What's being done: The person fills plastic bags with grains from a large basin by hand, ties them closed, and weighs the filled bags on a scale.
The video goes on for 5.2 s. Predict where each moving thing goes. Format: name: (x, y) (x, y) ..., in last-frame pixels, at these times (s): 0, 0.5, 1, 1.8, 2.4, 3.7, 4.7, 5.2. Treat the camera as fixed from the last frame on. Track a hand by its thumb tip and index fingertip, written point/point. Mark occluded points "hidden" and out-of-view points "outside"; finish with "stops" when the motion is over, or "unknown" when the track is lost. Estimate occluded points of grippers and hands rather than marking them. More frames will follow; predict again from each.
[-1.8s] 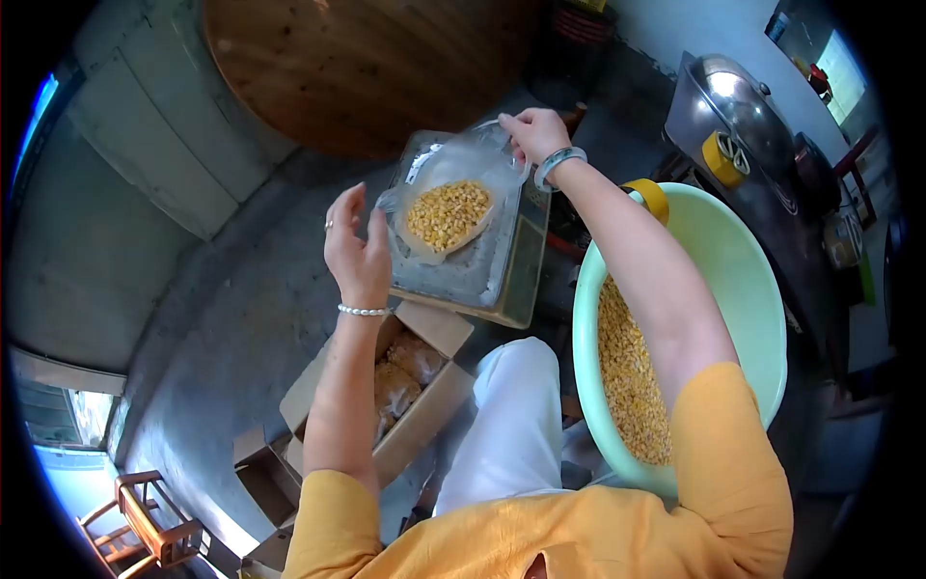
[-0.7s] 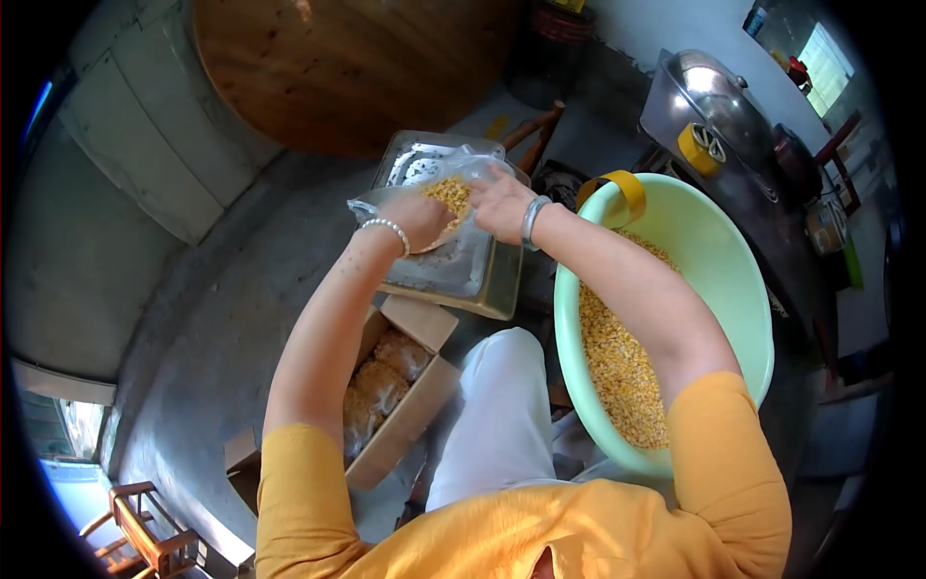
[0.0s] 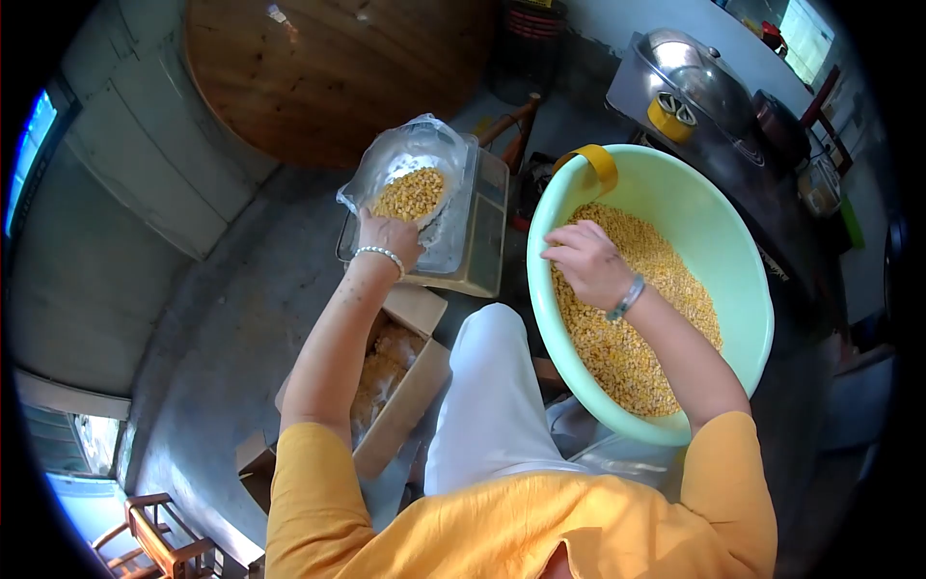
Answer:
left hand: (419, 248)/(407, 242) (612, 321)/(604, 306) (589, 336)/(579, 327) (600, 343)/(586, 329) (597, 337)/(591, 331) (615, 372)/(628, 362) (628, 317)/(630, 310) (532, 226)/(532, 216)
right hand: (566, 261)/(549, 255) (635, 336)/(629, 326) (619, 345)/(620, 342) (620, 346)/(618, 340) (620, 346)/(618, 339) (628, 318)/(625, 313) (617, 350)/(610, 333) (617, 342)/(612, 330)

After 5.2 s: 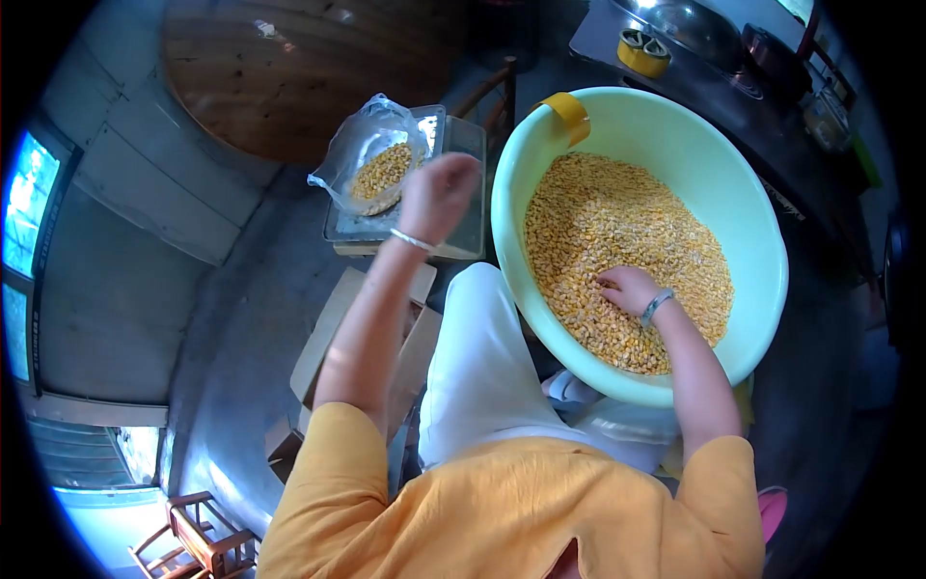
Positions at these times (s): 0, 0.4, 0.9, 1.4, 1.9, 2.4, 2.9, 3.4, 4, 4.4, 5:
left hand: (472, 177)/(472, 166) (394, 157)/(380, 146) (397, 165)/(383, 161) (377, 142)/(369, 150) (575, 211)/(557, 213) (586, 250)/(571, 251) (588, 260)/(579, 260) (589, 274)/(582, 269) (599, 241)/(602, 237) (552, 268)/(554, 261) (328, 189)/(287, 201)
right hand: (604, 292)/(599, 281) (604, 288)/(600, 282) (604, 288)/(600, 282) (607, 287)/(600, 280) (608, 288)/(601, 281) (620, 279)/(615, 275) (610, 304)/(609, 301) (615, 277)/(611, 271) (611, 284)/(608, 281) (627, 258)/(622, 259) (389, 126)/(388, 75)

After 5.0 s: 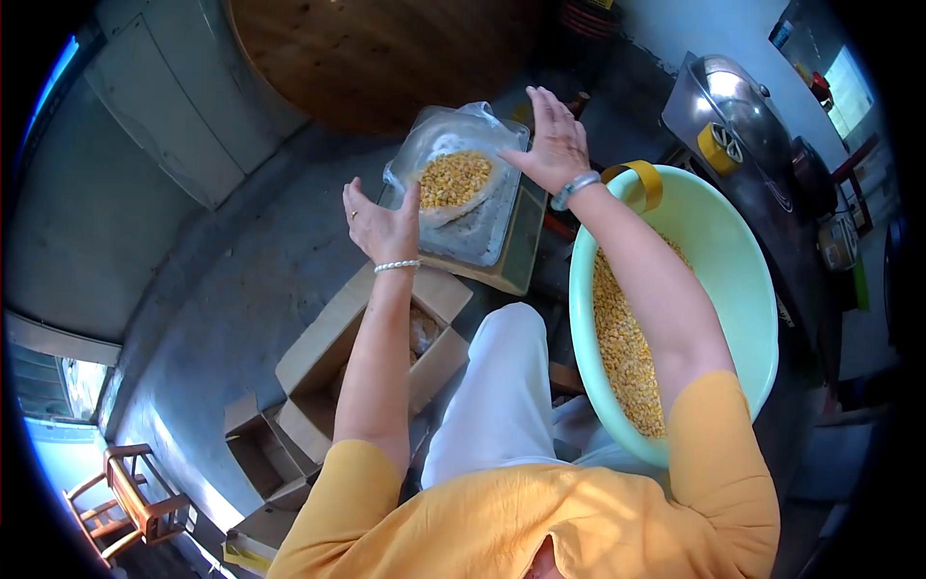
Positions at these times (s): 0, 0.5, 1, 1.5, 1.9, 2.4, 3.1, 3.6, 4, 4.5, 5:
clear plastic bag of corn kernels: (453, 174) (447, 179) (455, 167) (633, 227) (682, 354) (687, 376) (680, 387) (666, 363) (662, 340) (651, 348) (640, 348)
left hand: (412, 187)/(355, 182) (382, 171)/(385, 178) (408, 139)/(399, 122) (645, 150)/(634, 119) (691, 341)/(694, 308) (712, 363)/(709, 365) (701, 390)/(719, 356) (739, 344)/(727, 336) (707, 330)/(726, 268) (692, 313)/(687, 321) (673, 293)/(666, 304)
right hand: (509, 144)/(531, 91) (501, 100)/(501, 115) (523, 84)/(508, 82) (759, 170)/(748, 151) (754, 368)/(755, 348) (744, 397)/(738, 393) (732, 408)/(730, 404) (700, 364)/(703, 344) (725, 324)/(715, 333) (716, 319)/(705, 326) (693, 321)/(683, 333)

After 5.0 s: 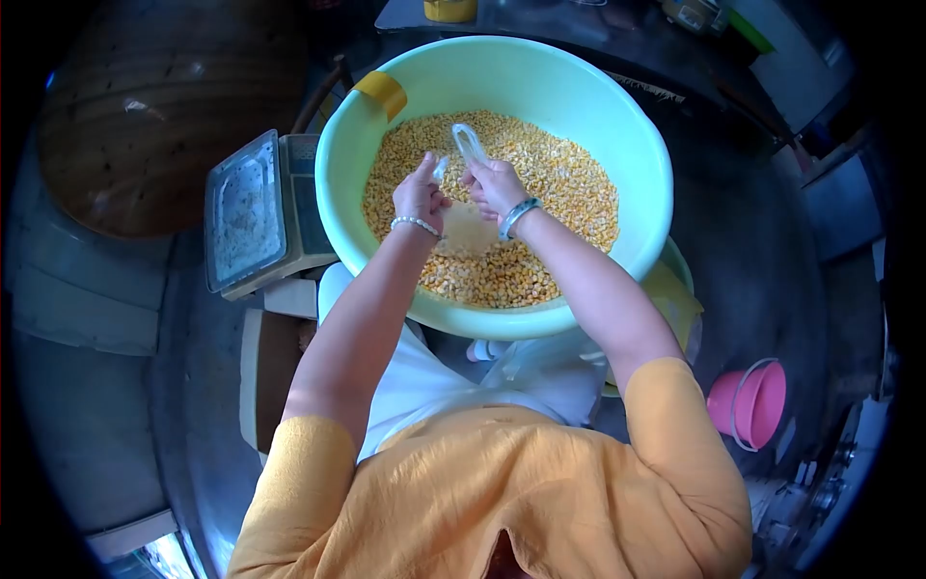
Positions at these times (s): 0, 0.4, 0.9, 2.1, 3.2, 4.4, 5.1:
clear plastic bag of corn kernels: (463, 226) (469, 234) (470, 219) (476, 217) (468, 229) (495, 213) (205, 299)
left hand: (428, 156)/(432, 170) (457, 146)/(461, 143) (470, 170)/(466, 155) (458, 177)/(467, 174) (423, 212)/(422, 212) (498, 182)/(501, 185) (165, 292)/(170, 281)
right hand: (467, 164)/(465, 181) (449, 207)/(449, 201) (477, 153)/(464, 182) (472, 178)/(470, 171) (485, 201)/(493, 208) (510, 139)/(505, 144) (515, 141)/(506, 150)

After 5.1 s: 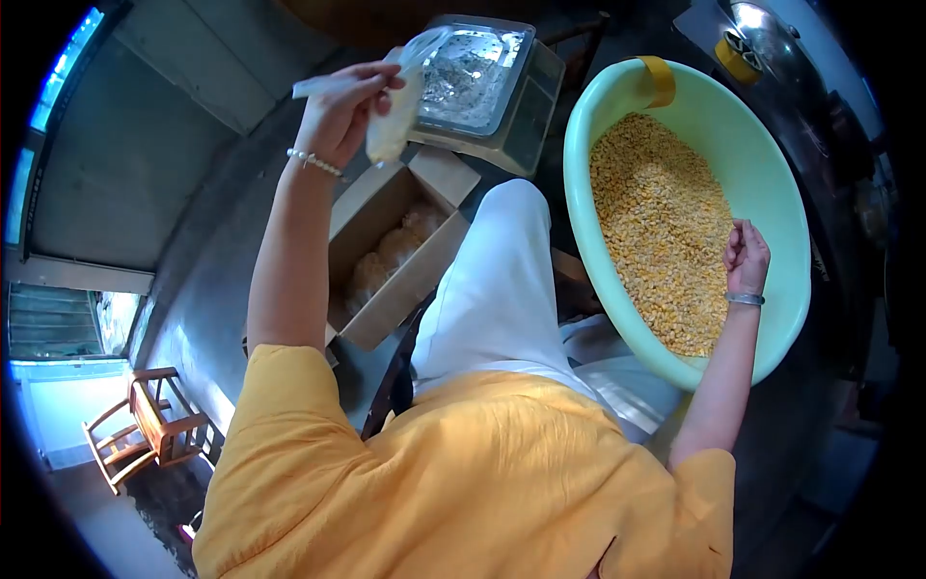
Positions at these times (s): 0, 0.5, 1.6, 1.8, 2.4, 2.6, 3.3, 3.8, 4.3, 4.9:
clear plastic bag of corn kernels: (394, 116) (363, 271) (374, 278) (373, 280) (377, 278) (372, 269) (383, 264) hidden hidden hidden
left hand: (377, 74)/(392, 69) (340, 238)/(348, 231) (373, 290)/(365, 295) (368, 299)/(365, 301) (371, 303)/(370, 303) (363, 291)/(365, 281) (361, 306)/(365, 299) (537, 191)/(549, 183) (638, 258)/(635, 236) (636, 256)/(630, 236)
right hand: (747, 221)/(736, 220) (724, 225)/(715, 227) (699, 244)/(692, 247) (698, 249)/(691, 252) (694, 255)/(688, 258) (693, 253)/(687, 254) (669, 257)/(666, 262) (650, 271)/(653, 266) (657, 289)/(648, 285) (719, 325)/(710, 313)

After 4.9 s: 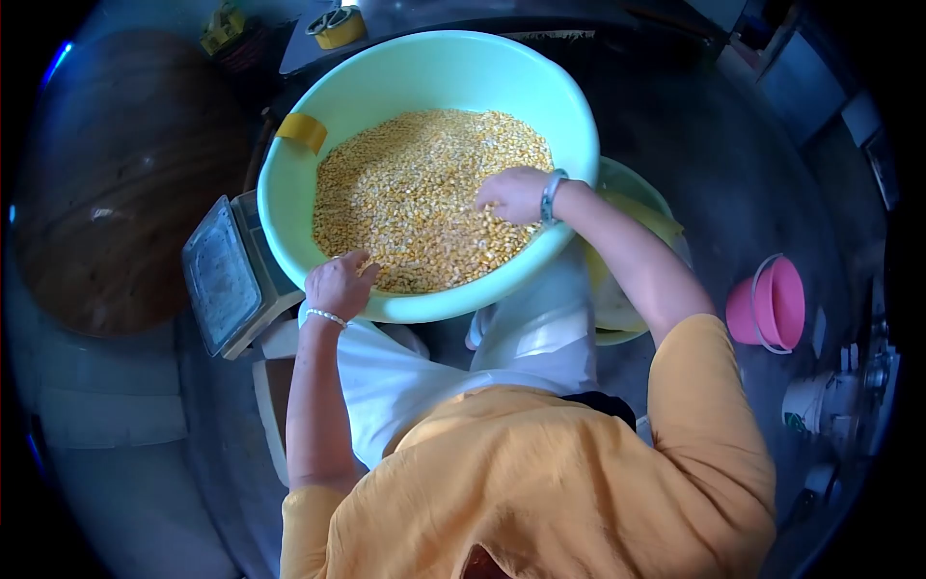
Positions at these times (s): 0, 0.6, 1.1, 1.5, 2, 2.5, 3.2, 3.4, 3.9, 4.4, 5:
empty clear plastic bag: hidden (616, 298) (616, 298) (617, 297) (633, 300) (648, 230) (384, 198) (378, 178) (393, 172) (387, 162) (386, 189)
left hand: (373, 268)/(363, 259) (371, 265)/(365, 258) (370, 265)/(367, 260) (367, 262)/(365, 258) (368, 263)/(364, 258) (370, 265)/(365, 260) (351, 149)/(359, 149) (346, 144)/(349, 138) (376, 156)/(380, 165) (329, 160)/(331, 161) (345, 148)/(350, 161)
right hand: (497, 208)/(485, 210) (639, 293)/(632, 291) (646, 280)/(651, 280) (632, 283)/(634, 278) (662, 289)/(656, 288) (695, 195)/(681, 187) (381, 82)/(380, 73) (349, 141)/(352, 126) (373, 132)/(379, 143) (429, 106)/(435, 107) (385, 163)/(380, 150)

